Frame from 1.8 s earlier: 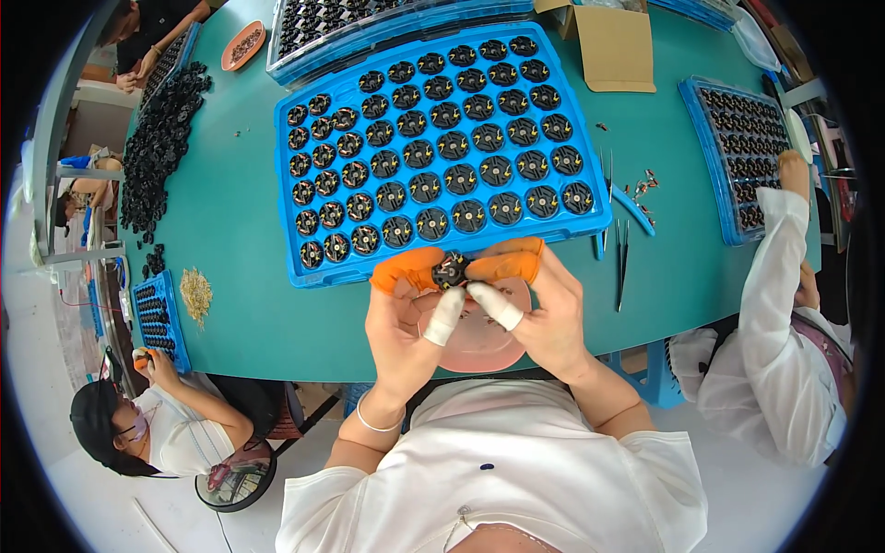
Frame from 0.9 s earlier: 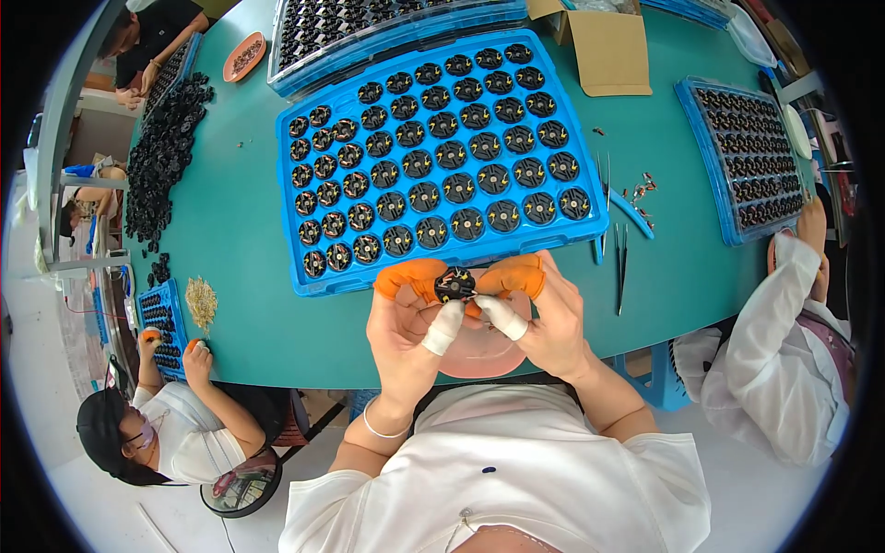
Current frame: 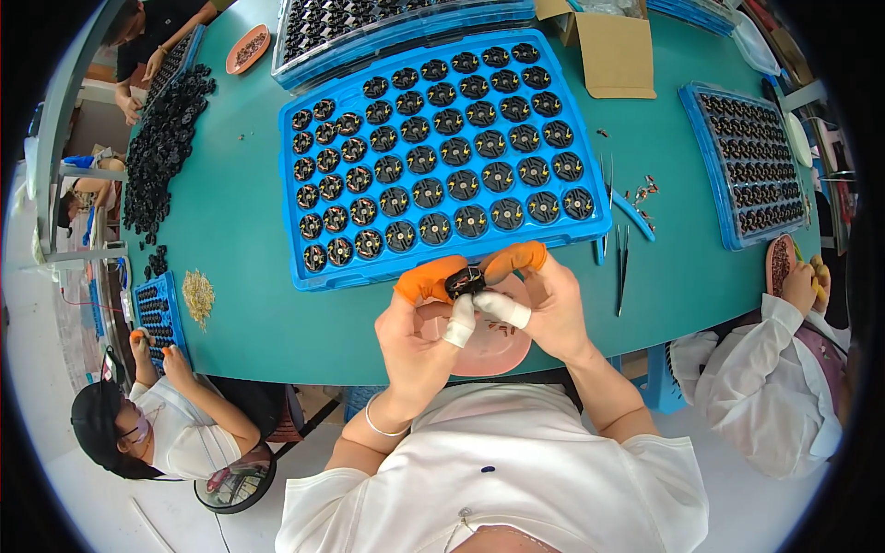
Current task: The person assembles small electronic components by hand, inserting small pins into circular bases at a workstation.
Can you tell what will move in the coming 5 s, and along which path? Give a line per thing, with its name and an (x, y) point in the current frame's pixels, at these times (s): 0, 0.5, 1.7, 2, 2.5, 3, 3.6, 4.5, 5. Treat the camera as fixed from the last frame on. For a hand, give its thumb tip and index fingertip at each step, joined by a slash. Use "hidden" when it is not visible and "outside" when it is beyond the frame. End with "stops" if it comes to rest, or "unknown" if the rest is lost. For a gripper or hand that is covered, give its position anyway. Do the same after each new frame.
round black component base: (465, 282) (466, 279) (466, 278) (463, 278) (467, 279) (471, 281) (329, 173) (344, 100) (347, 99)
left hand: (470, 302)/(453, 264) (468, 300)/(452, 264) (467, 305)/(448, 253) (466, 303)/(446, 249) (471, 307)/(444, 254) (476, 308)/(450, 262) (363, 194)/(335, 148) (335, 110)/(339, 87) (345, 124)/(344, 110)
right hand: (483, 307)/(490, 276) (486, 302)/(493, 271) (496, 295)/(498, 269) (494, 300)/(495, 273) (493, 300)/(495, 270) (492, 297)/(502, 271) (634, 426)/(709, 334) unknown

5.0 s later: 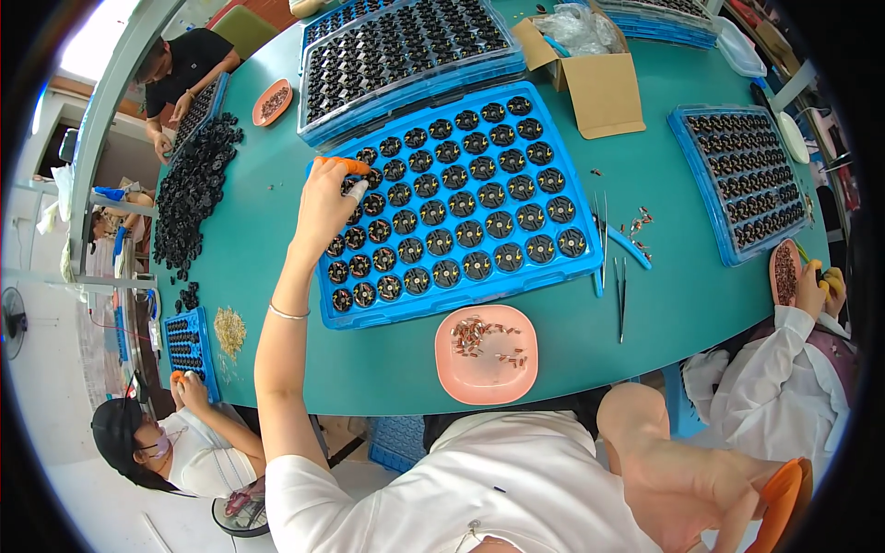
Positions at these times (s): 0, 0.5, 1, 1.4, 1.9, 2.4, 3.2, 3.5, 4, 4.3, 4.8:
round black component base: (390, 147) (390, 147) (358, 227) (441, 353) (438, 344) (426, 352) (436, 345) (423, 341) (426, 346) (432, 344) (450, 311)
small copper coil pin: hidden hidden hidden hidden (473, 328) (472, 348) (471, 331) (462, 332) (468, 328) (468, 318) (488, 304)
left hand: (364, 181)/(362, 168) (388, 142)/(373, 139) (355, 219)/(345, 198) (449, 343)/(455, 331) (466, 341)/(459, 325) (461, 347)/(454, 338) (464, 347)/(463, 328) (453, 342)/(452, 323) (462, 340)/(455, 325) (464, 334)/(455, 320) (470, 336)/(447, 287)

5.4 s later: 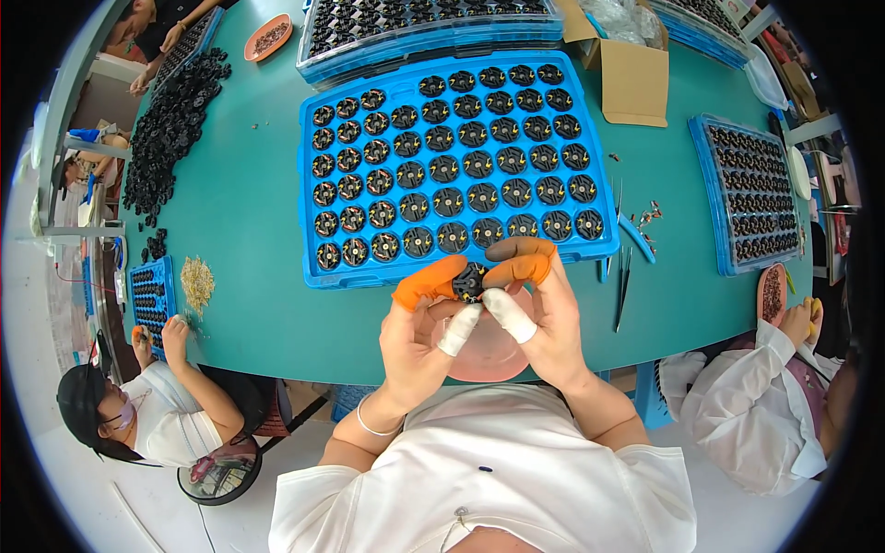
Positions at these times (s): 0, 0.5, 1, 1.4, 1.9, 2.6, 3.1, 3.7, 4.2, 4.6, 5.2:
round black component base: (470, 282) (461, 277) (464, 279) (466, 285) (471, 287) (471, 282) (474, 277) (481, 286) (423, 277) (426, 295) (469, 321)
left hand: (475, 315)/(451, 265) (463, 298)/(441, 253) (464, 300)/(443, 256) (466, 303)/(446, 256) (473, 307)/(461, 264) (470, 304)/(457, 259) (476, 303)/(465, 252) (482, 314)/(469, 265) (428, 285)/(422, 242) (440, 295)/(442, 274) (487, 315)/(487, 295)
right hand: (491, 299)/(493, 280) (490, 306)/(500, 277) (491, 298)/(499, 283) (488, 302)/(498, 278) (489, 310)/(500, 281) (485, 306)/(501, 276) (493, 296)/(506, 266) (497, 304)/(510, 273) (500, 323)/(492, 303) (500, 309)/(499, 300) (510, 303)/(507, 286)

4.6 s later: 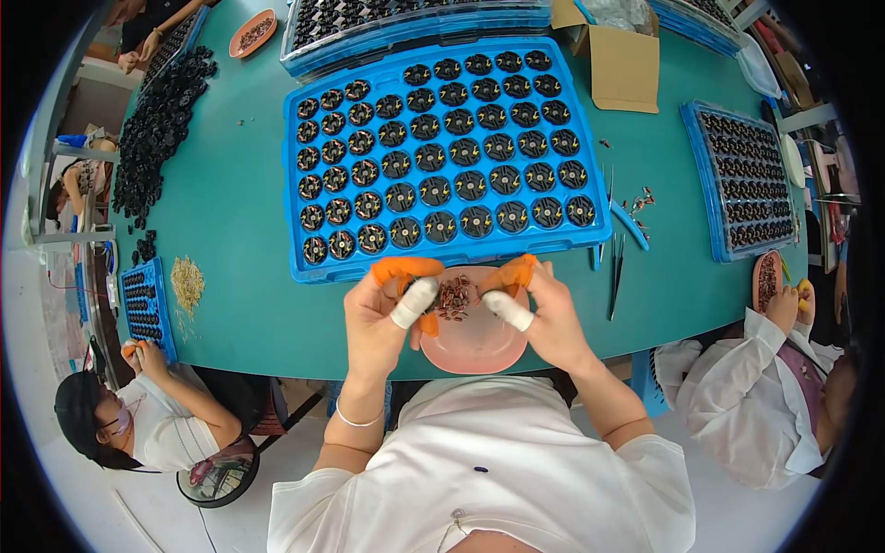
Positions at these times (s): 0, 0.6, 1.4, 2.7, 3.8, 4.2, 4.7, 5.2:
round black component base: (415, 288) (459, 313) (456, 313) (475, 267) (474, 272) (463, 268) stops
small copper coil pin: (478, 290) (493, 291) (486, 294) (489, 271) (485, 278) (481, 283) hidden hidden
left hand: (429, 286)/(431, 265) (477, 306)/(477, 285) (479, 310)/(470, 287) (482, 300)/(460, 243) (477, 307)/(455, 258) (462, 287)/(442, 242) stops
right hand: (491, 300)/(490, 290) (501, 294)/(497, 275) (494, 307)/(495, 283) (498, 288)/(500, 268) (491, 294)/(497, 273) stops

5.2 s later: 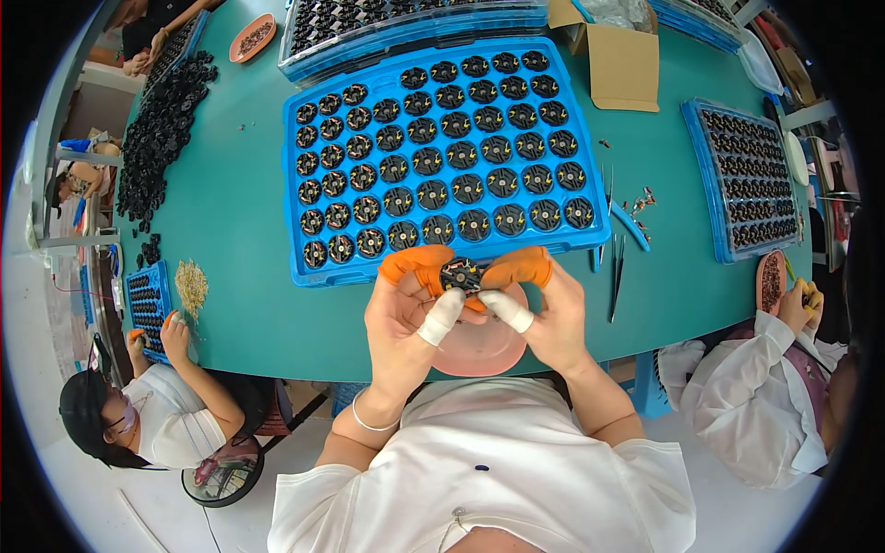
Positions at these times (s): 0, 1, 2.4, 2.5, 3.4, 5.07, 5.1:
round black component base: (460, 276) (473, 276) (475, 267) (477, 268) (369, 82) (381, 87) (381, 87)
round black component base: (386, 111) (386, 111) (386, 111) (386, 111) (386, 111) (440, 317) (441, 319)
left hand: (460, 293)/(441, 251) (472, 298)/(457, 255) (474, 296)/(462, 247) (472, 297)/(462, 251) (367, 97)/(372, 67) (439, 302)/(450, 293) (441, 303)/(450, 293)
right hand: (486, 299)/(500, 278) (487, 303)/(503, 269) (494, 287)/(506, 239) (490, 290)/(506, 241) (522, 297)/(529, 269) (485, 306)/(487, 292) (486, 305)/(489, 288)

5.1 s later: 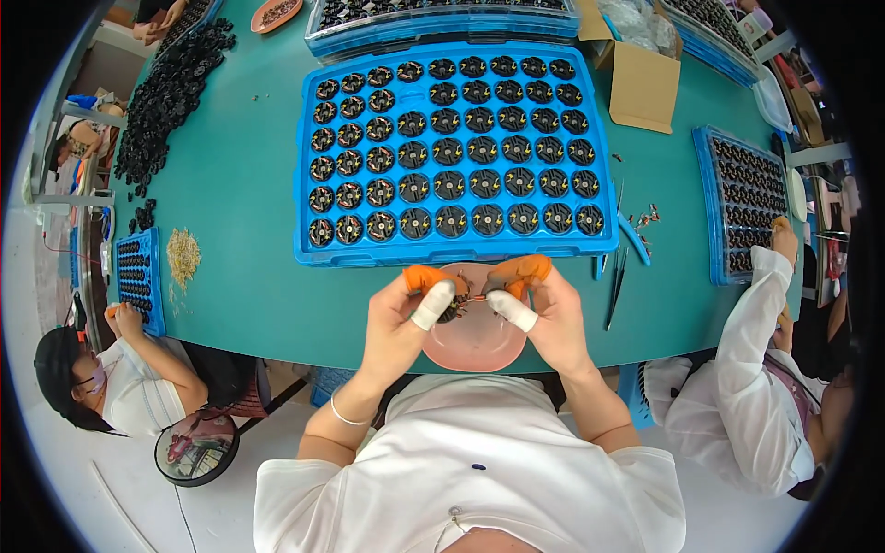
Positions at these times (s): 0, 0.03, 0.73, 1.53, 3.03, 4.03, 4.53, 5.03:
round black component base: (445, 307) (446, 309) (457, 310) (466, 308) (476, 277) (487, 281) stops
small copper coil pin: (477, 297) (478, 296) (500, 291) (497, 282) (495, 292) hidden hidden hidden
left hand: (446, 291)/(457, 284) (448, 293)/(457, 284) (483, 311)/(481, 292) (489, 297)/(485, 279) (482, 296)/(475, 251) (489, 300)/(483, 249) (490, 300)/(484, 257) (486, 298)/(485, 258)
right hand: (491, 300)/(494, 287) (492, 299)/(496, 283) (511, 291)/(530, 269) (506, 286)/(511, 273) (506, 298)/(520, 279) (504, 302)/(515, 277) stops

